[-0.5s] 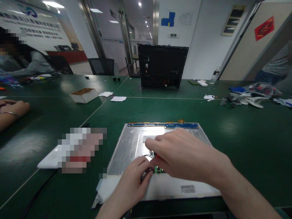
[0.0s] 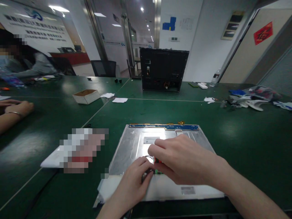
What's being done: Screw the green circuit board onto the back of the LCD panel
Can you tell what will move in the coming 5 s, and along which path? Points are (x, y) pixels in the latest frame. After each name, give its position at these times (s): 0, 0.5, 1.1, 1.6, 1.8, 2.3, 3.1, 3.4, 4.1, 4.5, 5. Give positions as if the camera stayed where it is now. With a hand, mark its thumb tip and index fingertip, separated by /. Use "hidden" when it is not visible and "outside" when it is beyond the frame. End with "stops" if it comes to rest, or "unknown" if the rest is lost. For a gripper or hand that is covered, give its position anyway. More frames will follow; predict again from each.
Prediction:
red and black screwdriver: (157, 161) (160, 161) (162, 157) (162, 158) (162, 160) (161, 161) (160, 159) (159, 161) (160, 160) (159, 158) (159, 163)
right hand: (159, 164)/(157, 161) (158, 165)/(160, 162) (159, 162)/(162, 158) (159, 162)/(163, 161) (163, 166)/(164, 162) (162, 169)/(163, 164) (157, 165)/(162, 161) (160, 166)/(159, 162) (157, 166)/(161, 161) (158, 163)/(160, 159) (155, 168)/(160, 163)

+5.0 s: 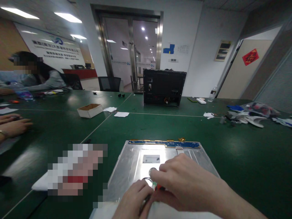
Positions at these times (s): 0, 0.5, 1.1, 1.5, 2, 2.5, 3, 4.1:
red and black screwdriver: (160, 187) (161, 182) (162, 182) (160, 188) (159, 186) (158, 185) (160, 184) (162, 188)
right hand: (156, 194)/(161, 187) (157, 189)/(163, 184) (158, 190)/(163, 185) (159, 192)/(161, 189) (153, 188)/(162, 185) (156, 188)/(157, 184) (155, 190)/(162, 182) (163, 192)/(161, 188)

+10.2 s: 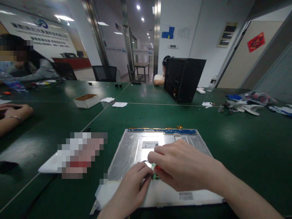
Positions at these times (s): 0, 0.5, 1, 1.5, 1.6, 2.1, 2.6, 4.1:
right hand: (158, 170)/(157, 168) (154, 170)/(157, 166) (154, 175)/(157, 166) (158, 172)/(155, 167) (156, 174)/(155, 167) (159, 173)/(155, 168) (154, 167)/(157, 164) (153, 168)/(156, 163)

